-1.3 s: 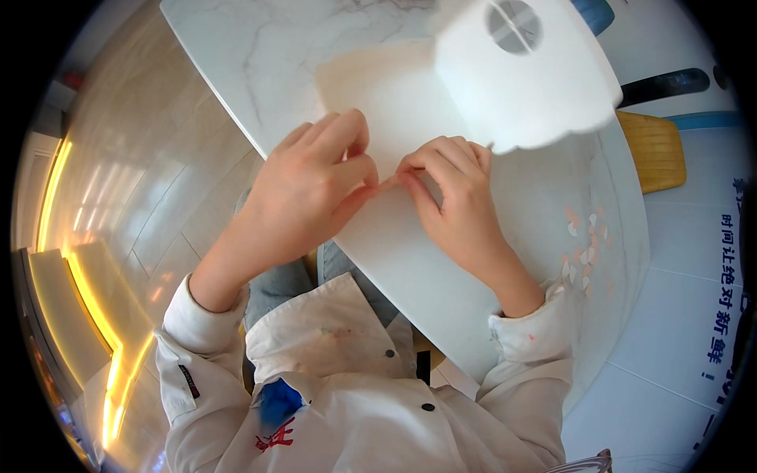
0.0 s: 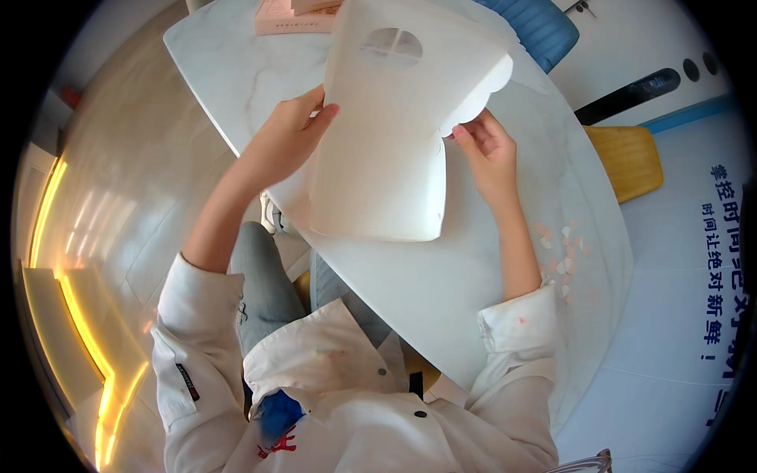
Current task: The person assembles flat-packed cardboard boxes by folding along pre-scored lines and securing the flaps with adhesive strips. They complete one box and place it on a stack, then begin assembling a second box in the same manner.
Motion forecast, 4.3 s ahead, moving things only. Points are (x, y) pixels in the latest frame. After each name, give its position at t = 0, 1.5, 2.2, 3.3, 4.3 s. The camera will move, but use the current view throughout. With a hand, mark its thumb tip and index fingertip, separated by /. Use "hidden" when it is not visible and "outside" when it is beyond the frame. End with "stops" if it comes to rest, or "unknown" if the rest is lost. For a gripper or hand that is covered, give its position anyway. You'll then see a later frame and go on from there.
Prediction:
pink egg tart box: (396, 130) (379, 187) (369, 199) (369, 176) (365, 169)
left hand: (330, 105)/(326, 100) (309, 187)/(321, 151) (324, 258)/(332, 184) (300, 221)/(341, 184) (310, 226)/(338, 190)
right hand: (454, 128)/(459, 101) (444, 187)/(420, 146) (418, 194)/(414, 160) (402, 251)/(393, 206) (400, 249)/(408, 229)

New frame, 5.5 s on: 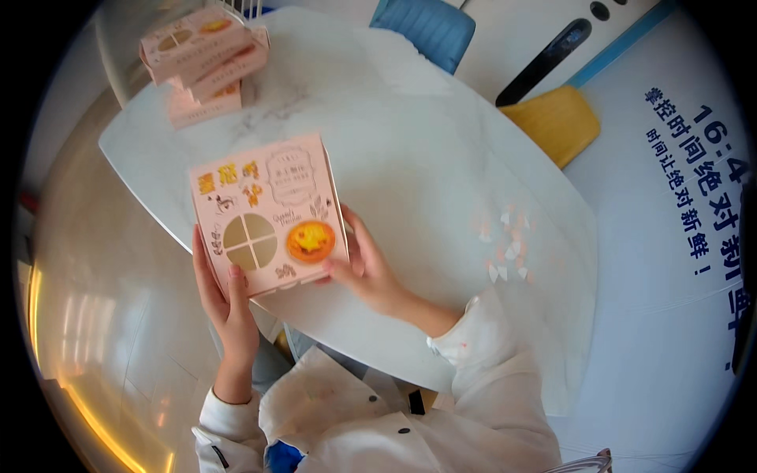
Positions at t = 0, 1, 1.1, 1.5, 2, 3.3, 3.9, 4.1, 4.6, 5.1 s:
pink egg tart box: (267, 215) (184, 152) stops
white and pink flat box blank: (402, 65) (364, 114) (351, 155) (315, 227) (330, 241) (367, 279) (367, 279) (365, 279) (364, 272) (364, 271)
quarter-circle cardboard cutout: hidden hidden hidden hidden hidden (332, 194) (356, 199) (358, 198) (371, 190) (385, 181)
left hand: (233, 262)/(203, 225) (247, 230)/(233, 194) (286, 271)/(285, 232) (341, 357)/(342, 335) (274, 288)/(255, 253) (327, 189)/(322, 191) (332, 209)/(324, 214) (329, 208)/(328, 212) (332, 210)/(336, 208) (336, 218)/(335, 205)
right hand: (323, 259)/(342, 194) (364, 216)/(376, 179) (364, 281)/(367, 241) (372, 333)/(356, 305) (407, 315)/(407, 318) (388, 222)/(395, 177) (353, 213)/(353, 196) (354, 210)/(356, 193) (383, 197)/(385, 181) (344, 236)/(352, 209)

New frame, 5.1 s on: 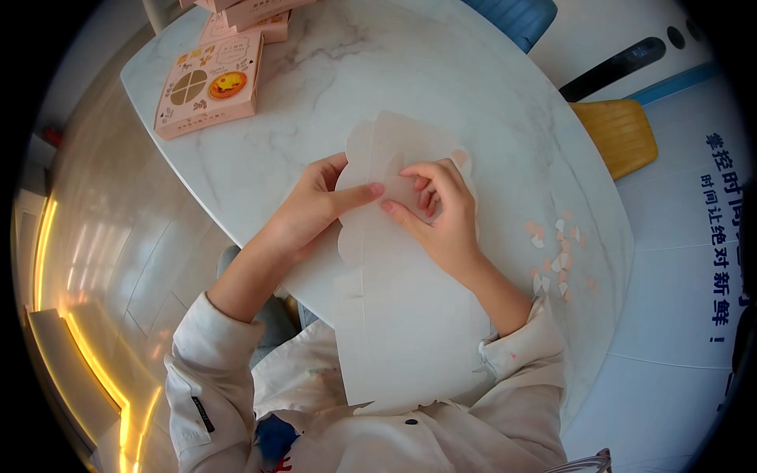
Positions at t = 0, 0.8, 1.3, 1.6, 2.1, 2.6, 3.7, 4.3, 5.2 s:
white and pink flat box blank: (414, 270) (405, 265) (406, 264) (408, 265) (411, 266) (407, 267) (418, 269) (412, 248) (385, 228)
quarter-circle cardboard cutout: hidden hidden (389, 189) (389, 192) (482, 160) (502, 163) (502, 163) (502, 163) hidden
quarter-circle cardboard cutout: hidden hidden hidden hidden hidden (413, 197) (500, 119) stops
quarter-circle cardboard cutout: hidden hidden hidden hidden (398, 163) (391, 161) (407, 167) (524, 159) hidden
left hand: (385, 187)/(384, 170) (382, 188)/(353, 159) (381, 174)/(368, 159) (374, 167)/(379, 182) (382, 176)/(392, 188) (377, 196)/(394, 182) (391, 186)/(386, 194) (357, 154)/(328, 155) (321, 124)/(312, 126)
right hand: (388, 207)/(404, 179) (398, 195)/(401, 175) (393, 200)/(395, 184) (390, 195)/(394, 194) (464, 155)/(472, 146) (403, 209)/(417, 180) (416, 187)/(410, 165) (538, 186)/(548, 149) (462, 171)/(469, 139)

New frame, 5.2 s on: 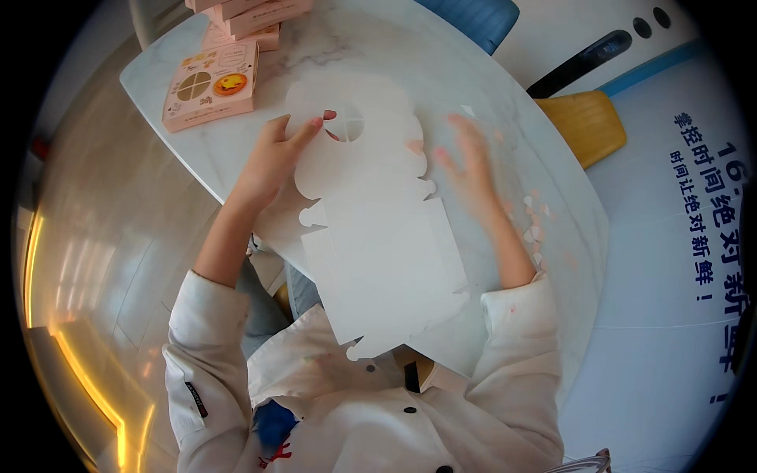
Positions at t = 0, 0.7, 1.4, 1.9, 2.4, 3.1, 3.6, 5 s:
white and pink flat box blank: (373, 210) (403, 207) (377, 221) (367, 198) (380, 194) (336, 224) (332, 218) (326, 200)
left hand: (316, 119)/(306, 123) (362, 280)/(374, 231) (314, 312)/(328, 290) (331, 281)/(335, 243) (302, 279)/(306, 240) (328, 304)/(343, 289) (352, 281)/(334, 256) (334, 275)/(332, 235)
right hand: (438, 158)/(443, 130) (435, 198)/(438, 165) (393, 351)/(387, 309) (388, 285)/(405, 263) (440, 283)/(426, 258) (396, 335)/(395, 308) (414, 293)/(417, 287) (422, 296)/(421, 242)

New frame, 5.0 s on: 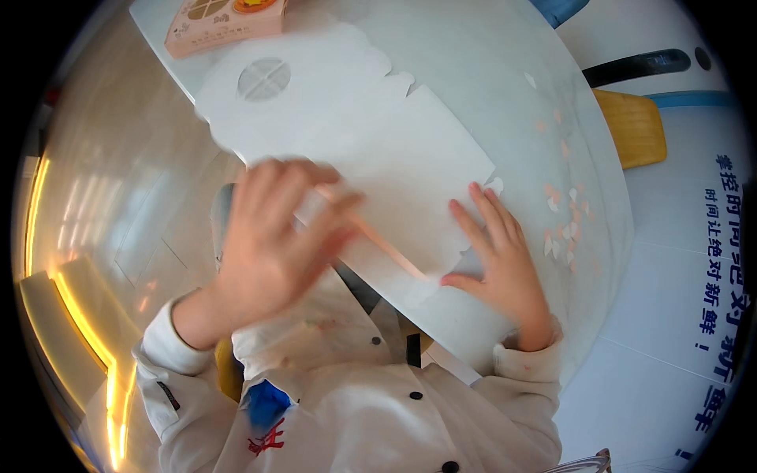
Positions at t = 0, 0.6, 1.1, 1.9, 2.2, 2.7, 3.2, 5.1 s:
white and pink flat box blank: (349, 148) (369, 172) (393, 185) (402, 175) (396, 171) (397, 181) (383, 209) (351, 170)
left hand: (349, 246)/(353, 197) (288, 277)/(301, 264) (311, 270)/(331, 241) (325, 220)/(339, 181) (344, 296)/(343, 208) (365, 273)/(383, 243) (326, 298)/(344, 282) (383, 302)/(422, 268)
right hand: (444, 275)/(454, 214) (439, 253)/(413, 233) (383, 291)/(378, 246) (406, 221)/(431, 191) (413, 234)/(431, 187) (415, 296)/(431, 237) (405, 303)/(419, 293) (420, 284)/(446, 227)

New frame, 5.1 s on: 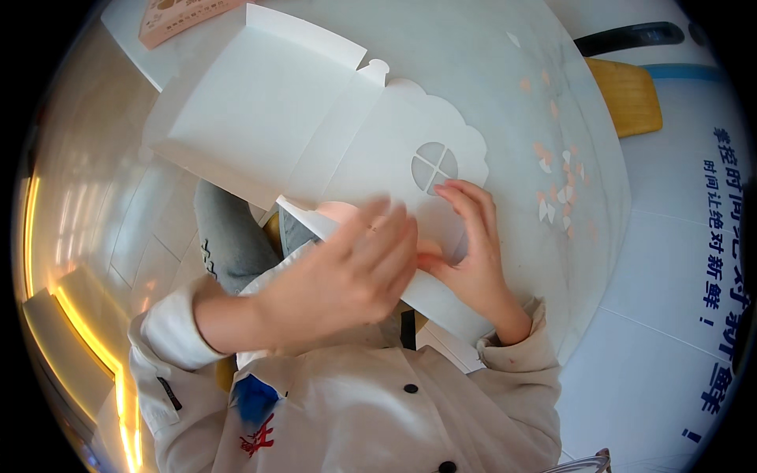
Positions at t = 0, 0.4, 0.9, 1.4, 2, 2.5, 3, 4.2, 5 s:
white and pink flat box blank: (325, 136) (378, 138) (393, 149) (401, 143) (394, 121) (389, 147) (406, 161) (413, 137) (357, 143)
left hand: (368, 275)/(407, 235) (359, 301)/(349, 204) (314, 278)/(318, 264) (304, 293)/(306, 282) (331, 246)/(318, 194) (379, 304)/(403, 253) (304, 273)/(319, 250) (310, 256)/(307, 181) (250, 184)/(285, 160)
right hand: (408, 254)/(432, 190) (390, 322)/(394, 268) (415, 284)/(412, 264) (409, 288)/(416, 273) (408, 256)/(432, 224) (398, 277)/(411, 248) (407, 255)/(403, 237) (474, 257)/(472, 213) (513, 469)/outside

